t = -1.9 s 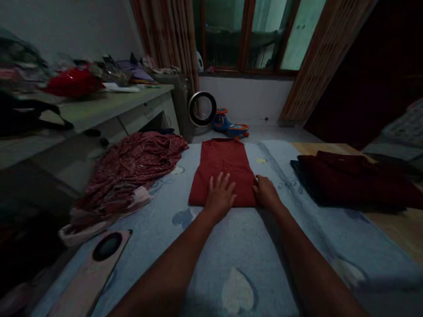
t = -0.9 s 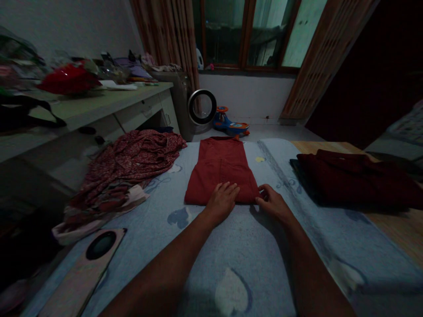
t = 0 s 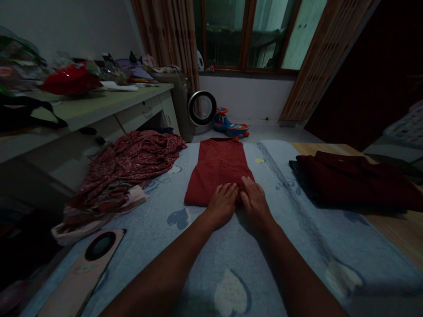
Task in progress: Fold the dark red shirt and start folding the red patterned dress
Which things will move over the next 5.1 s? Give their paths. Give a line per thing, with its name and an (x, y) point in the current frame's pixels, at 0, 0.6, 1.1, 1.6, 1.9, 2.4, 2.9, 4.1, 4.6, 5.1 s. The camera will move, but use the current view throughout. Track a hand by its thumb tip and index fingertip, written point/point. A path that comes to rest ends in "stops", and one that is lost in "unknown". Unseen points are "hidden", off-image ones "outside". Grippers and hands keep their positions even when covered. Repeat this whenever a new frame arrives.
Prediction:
left hand: (235, 204)/(239, 188) (235, 210)/(236, 188) (224, 185)/(228, 178) (219, 187)/(217, 174) (219, 187)/(218, 174) (221, 187)/(217, 174) (217, 186)/(214, 174) (192, 182)/(191, 176) (214, 184)/(215, 173) (219, 190)/(222, 175)
right hand: (244, 193)/(240, 179) (247, 195)/(249, 185) (253, 180)/(253, 171) (222, 182)/(220, 171) (225, 169)/(220, 163) (222, 169)/(219, 170) (221, 177)/(219, 168) stops

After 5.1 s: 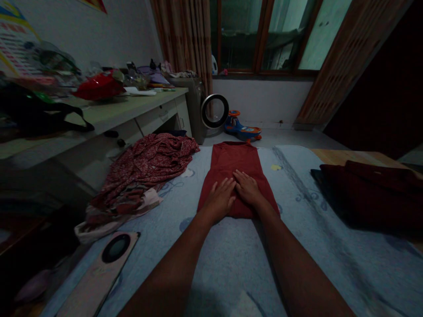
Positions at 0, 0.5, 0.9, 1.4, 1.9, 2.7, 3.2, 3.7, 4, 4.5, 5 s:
left hand: (233, 197)/(236, 182) (237, 186)/(237, 182) (236, 182)/(237, 172) stops
right hand: (236, 183)/(233, 174) (240, 183)/(236, 171) (240, 184)/(240, 167) (243, 180)/(248, 172) (252, 179)/(257, 172) (243, 181)/(245, 173) (250, 180)/(253, 173) (255, 173)/(253, 162) (240, 182)/(236, 173) (244, 180)/(249, 173) (243, 179)/(239, 165)

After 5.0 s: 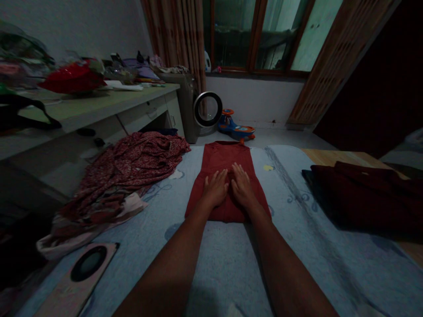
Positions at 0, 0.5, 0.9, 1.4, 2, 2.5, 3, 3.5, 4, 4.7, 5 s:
left hand: (227, 184)/(227, 171) (219, 181)/(221, 164) (220, 181)/(213, 172) (205, 176)/(199, 169) (223, 183)/(219, 175) (222, 183)/(218, 174) (222, 185)/(216, 175) (213, 183)/(206, 175) (218, 185)/(218, 176) (215, 183)/(205, 175) (213, 178)/(212, 169)
right hand: (234, 181)/(231, 166) (227, 185)/(224, 174) stops

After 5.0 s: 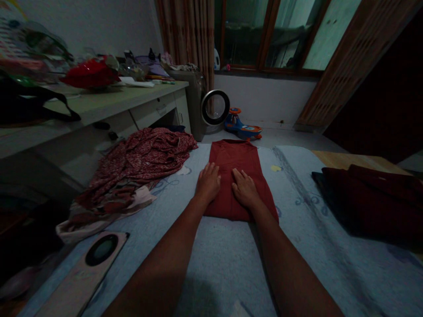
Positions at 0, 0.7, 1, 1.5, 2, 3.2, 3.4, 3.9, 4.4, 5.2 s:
left hand: (220, 176)/(219, 167) (234, 187)/(236, 174) stops
right hand: (233, 184)/(232, 170) (238, 181)/(239, 170) (243, 182)/(245, 173) (255, 179)/(255, 172) (237, 181)/(238, 173) (251, 181)/(254, 174) (254, 181)/(257, 174) (244, 178)/(243, 167) (242, 181)/(245, 173) (251, 181)/(254, 174)

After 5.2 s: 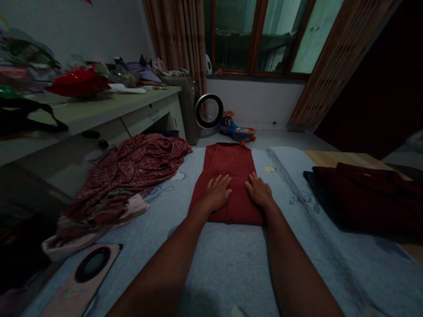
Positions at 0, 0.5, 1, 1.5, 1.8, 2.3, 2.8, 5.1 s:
dark red button shirt: (229, 181) (229, 181) (229, 181) (230, 180) (231, 180) (230, 177) (230, 169) (232, 153)
left hand: (230, 190)/(231, 179) (230, 190)/(231, 178) (213, 218)/(215, 195) (194, 215)/(206, 204) (189, 216)/(202, 202) (201, 205)/(202, 179) (204, 180)/(206, 177) (221, 145)/(220, 143)
right hand: (246, 183)/(249, 176) (254, 183)/(255, 178) (260, 199)/(261, 185) (262, 216)/(250, 203) (263, 217)/(256, 210) (270, 198)/(264, 193) (264, 190)/(270, 169) (248, 149)/(247, 147)

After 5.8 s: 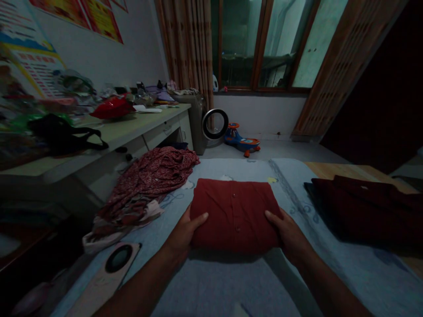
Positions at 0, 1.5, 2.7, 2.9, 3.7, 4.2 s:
dark red button shirt: (235, 216) (230, 250) (229, 251) (229, 252) stops
left hand: (208, 212)/(204, 195) (198, 215)/(192, 202) (221, 247)/(228, 242) (224, 248)/(233, 244) (227, 246)/(234, 244) (230, 260)/(227, 221)
right hand: (265, 211)/(260, 202) (263, 222)/(263, 220) (234, 249)/(232, 255) (237, 248)/(233, 254) stops

